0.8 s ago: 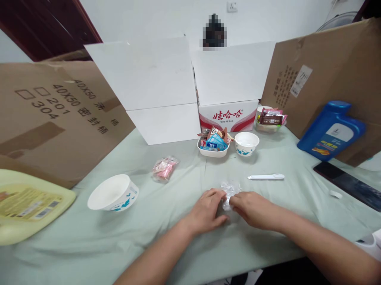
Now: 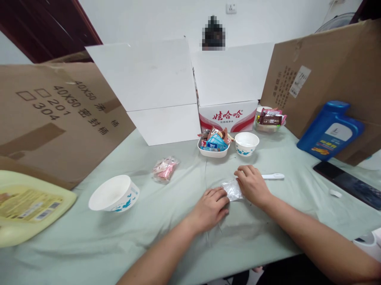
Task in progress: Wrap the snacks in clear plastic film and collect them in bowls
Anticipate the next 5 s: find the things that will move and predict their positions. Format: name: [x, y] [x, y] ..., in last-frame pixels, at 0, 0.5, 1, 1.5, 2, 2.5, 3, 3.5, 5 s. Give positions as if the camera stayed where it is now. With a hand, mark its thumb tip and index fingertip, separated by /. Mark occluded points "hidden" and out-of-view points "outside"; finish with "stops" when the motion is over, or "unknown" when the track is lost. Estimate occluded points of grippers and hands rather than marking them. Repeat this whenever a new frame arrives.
clear plastic film: [232, 190] [225, 192] [243, 142] [247, 142] stops
clear plastic film: [165, 170] [165, 170] [165, 170] [167, 165] [215, 182] [211, 187] [221, 191] [223, 189] [220, 207]
pink snack packets: [166, 169] [166, 169] [166, 169] [168, 166] [214, 184] [208, 188] [222, 190] [222, 184] [222, 188]
white utility knife: [271, 177] [271, 177] [271, 177] [258, 178] [242, 176] [224, 187] [233, 180] [229, 187] [229, 198]
left hand: [227, 211]/[231, 203] [225, 209]/[228, 196] [217, 203]/[219, 195] [172, 173]/[167, 161] [207, 194]/[217, 180] [210, 195]/[213, 181] [208, 181]/[205, 173] [218, 194]/[220, 185] [206, 188]/[207, 178]
right hand: [237, 181]/[233, 179] [232, 187]/[228, 190] [240, 139]/[242, 142] [265, 178]/[259, 175] [248, 179]/[241, 175] [226, 194]/[219, 176] [232, 182]/[234, 185] [237, 188]/[230, 185] [236, 200]/[236, 201]

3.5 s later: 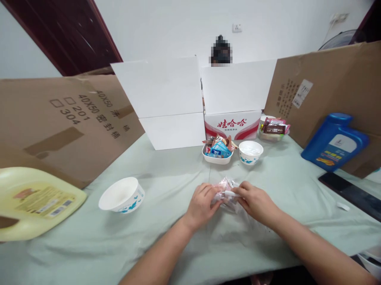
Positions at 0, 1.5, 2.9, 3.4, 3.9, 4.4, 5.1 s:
clear plastic film: [226, 196] [223, 213] [224, 222] [226, 215] [230, 213] stops
pink snack packets: [225, 190] [225, 195] [220, 207] [216, 182] [216, 139] [209, 142] [216, 135]
white utility knife: [232, 192] [293, 196] stops
left hand: [221, 200]/[223, 191] [209, 193]/[211, 184] [210, 192]/[205, 177] [214, 200]/[214, 189] [214, 201]/[215, 195] stops
right hand: [240, 195]/[233, 191] [239, 207]/[239, 208] [232, 215]/[219, 204] [222, 184]/[218, 177] [220, 146]/[219, 139] [211, 147]/[211, 141] [217, 138]/[216, 130]

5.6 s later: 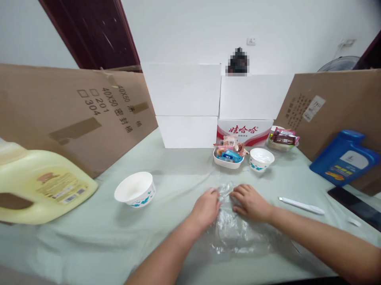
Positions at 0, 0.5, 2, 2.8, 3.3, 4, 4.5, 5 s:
clear plastic film: [235, 223] [232, 213] [239, 212] [230, 202] [236, 205] [238, 204] [238, 200] [235, 197]
left hand: [217, 200]/[220, 195] [212, 193]/[213, 186] [212, 204]/[212, 204] [205, 184]/[207, 180] [229, 222]/[231, 197] [202, 216]/[206, 220] [204, 207]/[206, 208] [206, 187]/[207, 188]
right hand: [233, 200]/[230, 191] [241, 207]/[243, 180] [269, 207]/[268, 209] [257, 193]/[255, 192] [250, 213]/[243, 192] [278, 224]/[274, 227] [278, 214]/[274, 214] [264, 194]/[263, 194]

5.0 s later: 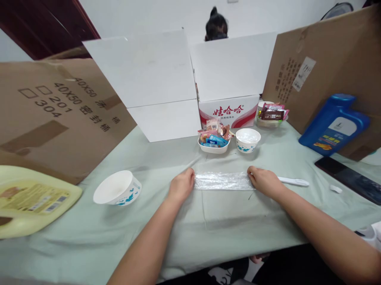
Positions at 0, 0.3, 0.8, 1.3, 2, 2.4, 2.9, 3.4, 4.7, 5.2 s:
clear plastic film: [221, 181] [221, 181] [226, 181] [221, 200] [216, 190] [215, 190] [221, 192] [226, 192] [220, 188] hidden
left hand: [192, 176]/[193, 177] [191, 172]/[189, 169] [210, 193]/[210, 177] [237, 216]/[237, 216] [207, 183]/[202, 169] [208, 184]/[210, 177] [216, 192]/[222, 186] [219, 199]/[225, 190] [218, 195]/[219, 197] [215, 194]/[217, 196]
right hand: [251, 175]/[250, 175] [247, 176]/[247, 171] [246, 193]/[242, 181] [243, 214]/[233, 204] [227, 198]/[221, 179] [226, 211]/[219, 201] [226, 212]/[225, 211] [230, 202]/[228, 205] [228, 190]/[220, 189] [239, 147]/[240, 142]

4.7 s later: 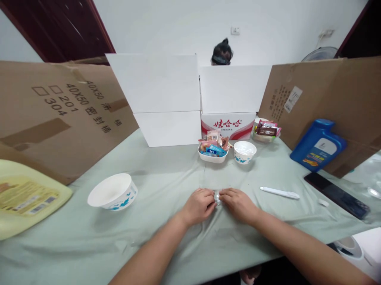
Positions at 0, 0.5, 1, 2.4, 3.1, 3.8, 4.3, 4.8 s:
pink snack packets: [213, 138] [213, 138] [213, 138] [229, 145] [280, 138] [270, 129] [266, 127] hidden
white paper bowl with teal leaves: [245, 152] [243, 151] [263, 145] [282, 131] stops
white dish of assorted snacks: [213, 152] [213, 152] [213, 152] [226, 162] [271, 153] [266, 142] [266, 139] [262, 142]
left hand: [215, 204]/[216, 206] [212, 203]/[214, 204] [212, 202]/[214, 203] [211, 203]/[214, 204] [211, 203]/[214, 204] [211, 202]/[214, 203] [216, 203]/[215, 202] [158, 199]/[162, 192]
right hand: [224, 199]/[217, 198] [237, 159]/[238, 154] [268, 145]/[267, 144] [234, 169]/[235, 167] [270, 160]/[274, 159] [273, 146]/[274, 140] [261, 143]/[264, 137] [158, 185]/[154, 169]

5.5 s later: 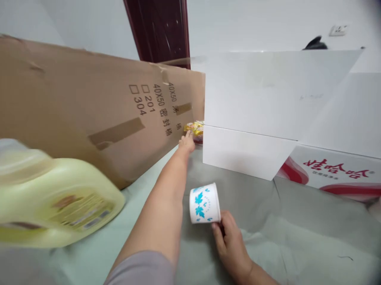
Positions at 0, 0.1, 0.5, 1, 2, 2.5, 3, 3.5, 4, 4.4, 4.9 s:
white paper bowl with teal leaves: [205, 203] [204, 204] [208, 200] [215, 209] outside outside outside outside outside outside outside
translucent pink bowl: [196, 138] [196, 137] [190, 148] [180, 200] hidden hidden [237, 211] [242, 212] [192, 156] [328, 205] [340, 225]
bunch of yellow and blue-white snack packets: [195, 127] [195, 128] [188, 139] [191, 229] hidden hidden hidden hidden hidden hidden hidden
left hand: [194, 144]/[193, 134] [197, 142]/[196, 132] [190, 156]/[188, 147] [178, 211]/[174, 194] unknown
right hand: [215, 225]/[211, 224] [215, 224]/[211, 223] [220, 218]/[217, 220] [229, 228]/[224, 227] outside outside outside outside outside outside outside

